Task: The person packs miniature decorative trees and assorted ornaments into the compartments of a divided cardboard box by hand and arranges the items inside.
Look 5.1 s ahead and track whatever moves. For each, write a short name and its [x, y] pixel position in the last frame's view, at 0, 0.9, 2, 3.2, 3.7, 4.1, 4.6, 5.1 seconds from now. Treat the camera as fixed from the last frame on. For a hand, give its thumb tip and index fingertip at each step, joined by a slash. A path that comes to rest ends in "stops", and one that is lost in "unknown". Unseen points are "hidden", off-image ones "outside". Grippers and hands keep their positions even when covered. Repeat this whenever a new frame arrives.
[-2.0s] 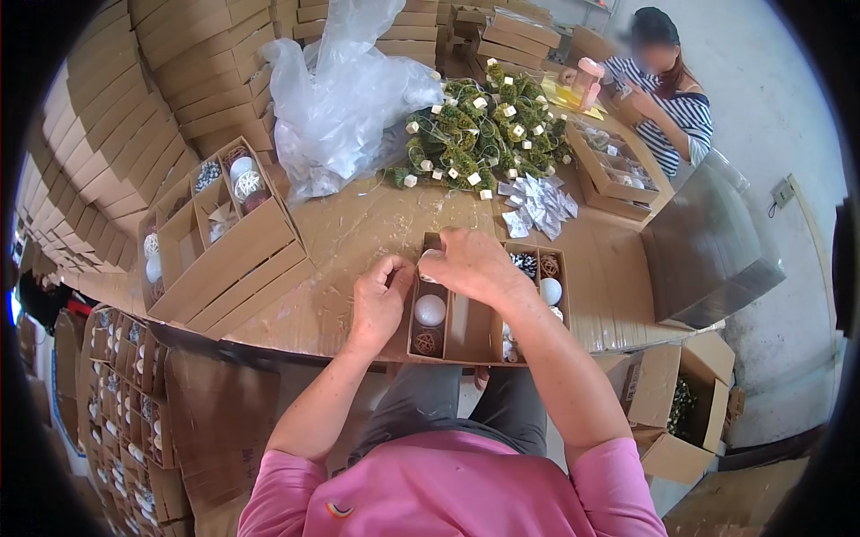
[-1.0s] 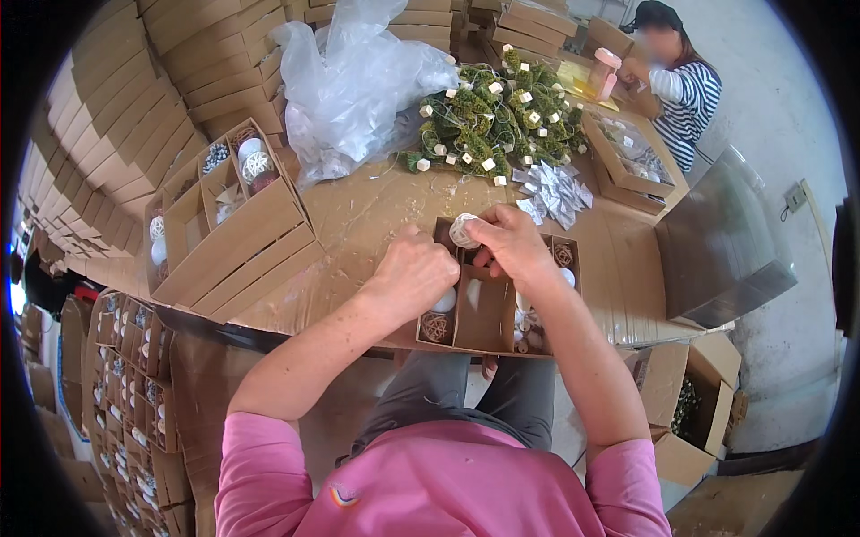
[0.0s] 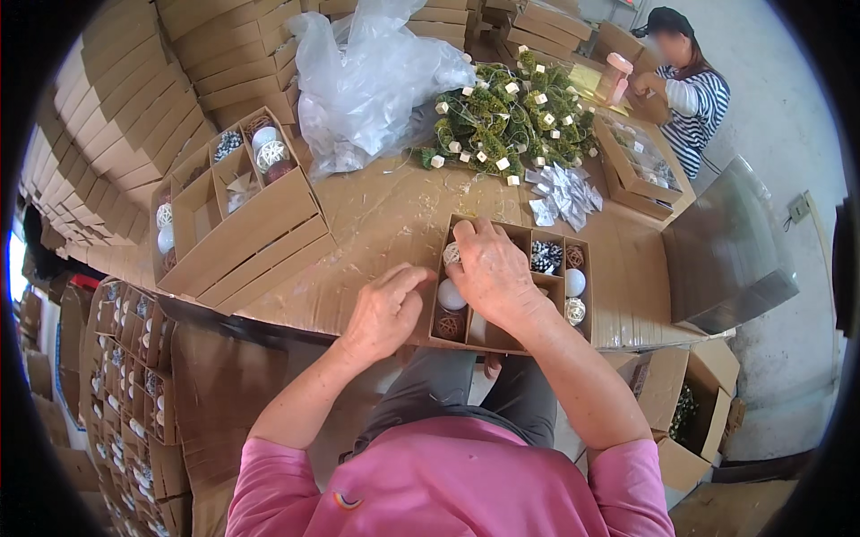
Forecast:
left hand: [413, 295]/[427, 280] [423, 319]/[427, 299] [295, 313]/[284, 292] [323, 327]/[302, 306] [333, 358]/[306, 326] [338, 369]/[313, 338] [339, 360]/[319, 333] [347, 340]/[337, 323]
right hand: [453, 262]/[467, 242] [433, 268]/[437, 261] [531, 319]/[537, 313] [560, 330]/[562, 326] [563, 347]/[564, 342] [576, 358]/[576, 351] [576, 352]/[575, 347] [580, 336]/[581, 332]

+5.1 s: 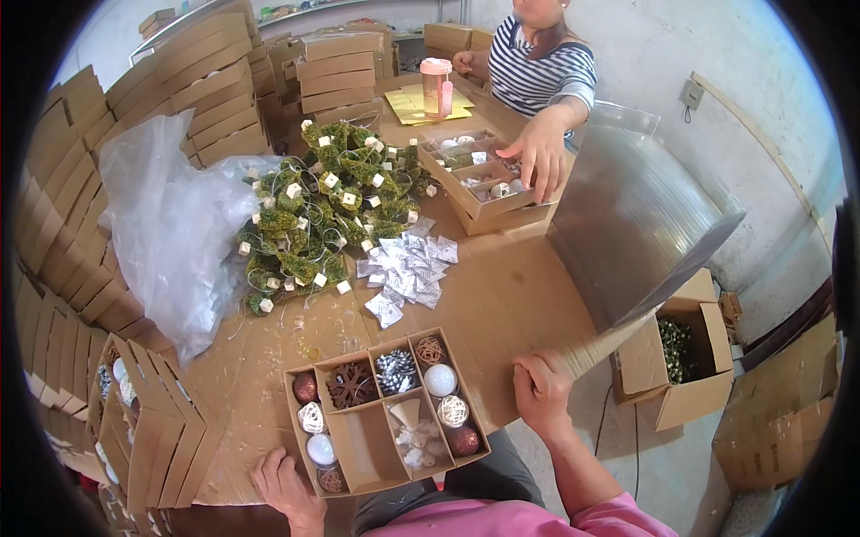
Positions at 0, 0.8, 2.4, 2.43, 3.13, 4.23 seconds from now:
left hand: [304, 470]/[288, 459] [300, 459]/[293, 449] [307, 460]/[298, 448] [307, 460]/[298, 448] [305, 458]/[295, 445] outside/[109, 494]
right hand: [521, 366]/[518, 363] [520, 355]/[518, 354] [533, 348]/[531, 346] [533, 348]/[532, 346] [531, 347]/[530, 345] [523, 333]/[521, 333]

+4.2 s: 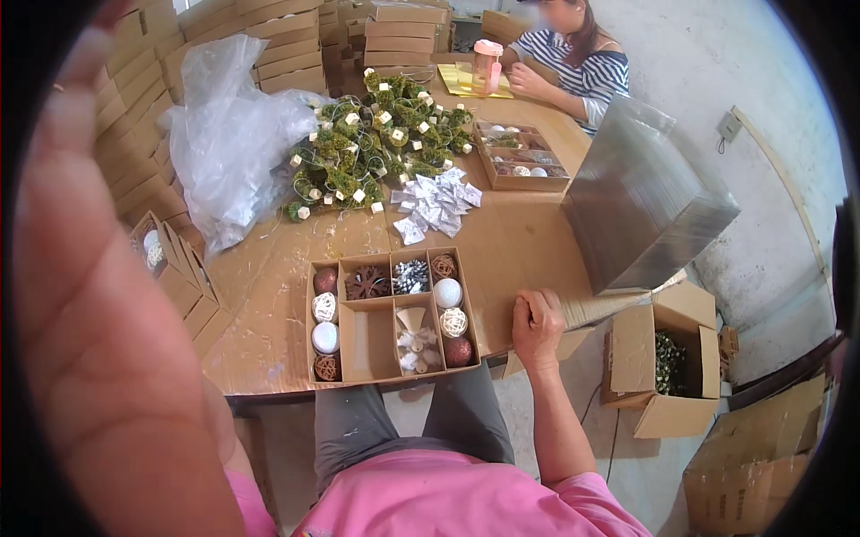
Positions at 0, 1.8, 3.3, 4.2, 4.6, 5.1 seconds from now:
right hand: [524, 295]/[522, 294] [535, 289]/[532, 287] [518, 276]/[517, 274] [544, 290]/[542, 285] [559, 282]/[551, 280] [534, 292]/[525, 290]

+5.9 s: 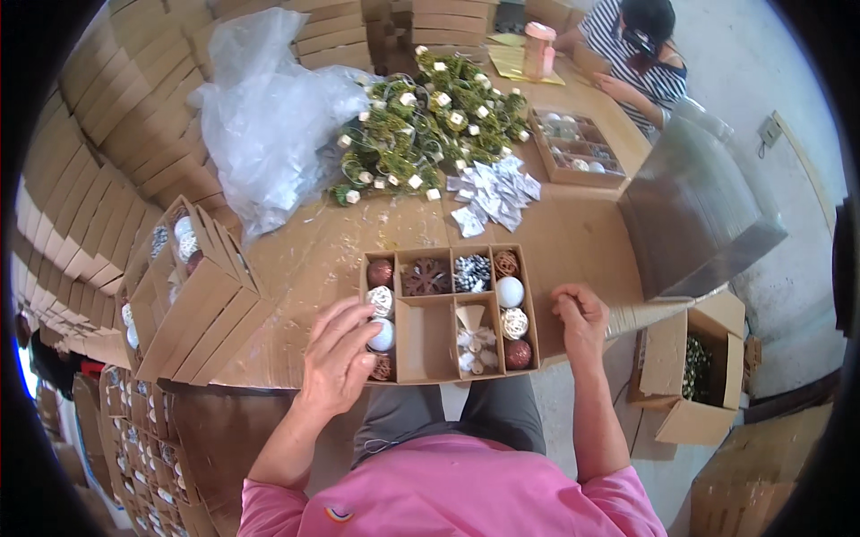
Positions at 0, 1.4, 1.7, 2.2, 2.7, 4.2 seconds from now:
miniature green tree with wooden base: hidden hidden hidden [330, 243] [317, 251] [305, 188]
miniature green tree with wooden base: hidden hidden hidden [368, 184] [388, 180] [330, 184]
left hand: [376, 352]/[375, 325] [364, 311]/[360, 292] [401, 282]/[377, 224] [356, 249]/[338, 228] [354, 246]/[331, 221] [334, 172]/[325, 160]
right hand: [562, 297]/[556, 295] [428, 120]/[421, 95] [380, 257]/[366, 218] [371, 189]/[367, 183] [412, 176]/[403, 166] [378, 246]/[387, 249]

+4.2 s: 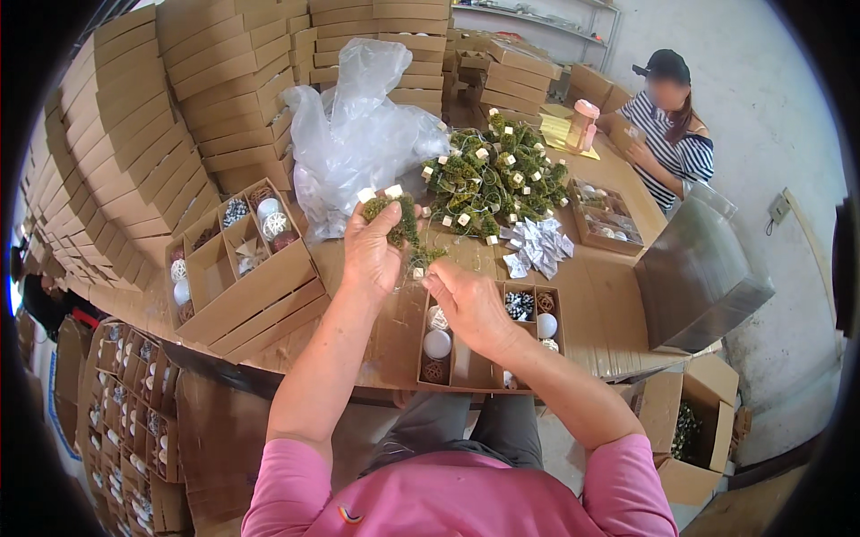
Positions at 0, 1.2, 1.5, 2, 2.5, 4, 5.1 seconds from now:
miniature green tree with wooden base: [376, 211] hidden hidden [466, 367] stops
miniature green tree with wooden base: [400, 212] hidden hidden [483, 365] stops
left hand: [396, 203]/[387, 191] [455, 375]/[484, 349] [475, 410]/[482, 353] [393, 274]/[410, 255] [414, 276]/[415, 241] [421, 215]/[430, 204] [433, 247]/[447, 226]
right hand: [427, 277]/[432, 282] [484, 396]/[480, 383] [489, 405]/[489, 394] [442, 271]/[435, 252] [433, 258]/[431, 235] [425, 246]/[420, 212] [440, 238]/[429, 216]

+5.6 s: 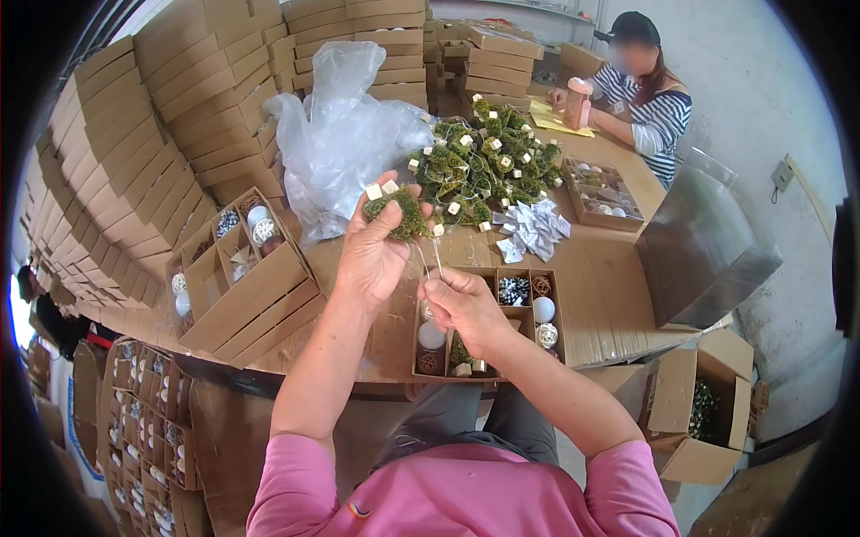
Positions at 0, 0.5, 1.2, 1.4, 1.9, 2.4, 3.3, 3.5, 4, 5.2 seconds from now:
miniature green tree with wooden base: [382, 211] [401, 246] [442, 290] [460, 308] [460, 330] [461, 328] [461, 324] [462, 325] [461, 324] [472, 320]
miniature green tree with wooden base: [404, 212] [420, 248] [455, 299] [474, 315] [474, 335] [472, 328] [471, 326] [471, 328] [473, 328] [482, 327]
left hand: [395, 201]/[391, 172] [396, 229]/[427, 218] [457, 278]/[456, 271] [446, 300]/[453, 280] [442, 316]/[438, 313] [446, 311]/[442, 309] [449, 340]/[449, 331] [448, 333]/[441, 327] [335, 317]/[336, 320] [449, 326]/[443, 319]
right hand: [427, 281]/[423, 299] [465, 264]/[465, 275] [460, 286]/[447, 290] [476, 302]/[469, 313] [484, 323]/[497, 334] [477, 373]/[469, 338] [478, 371]/[471, 332] [479, 371]/[472, 332] [481, 370]/[476, 330] [492, 366]/[486, 326]

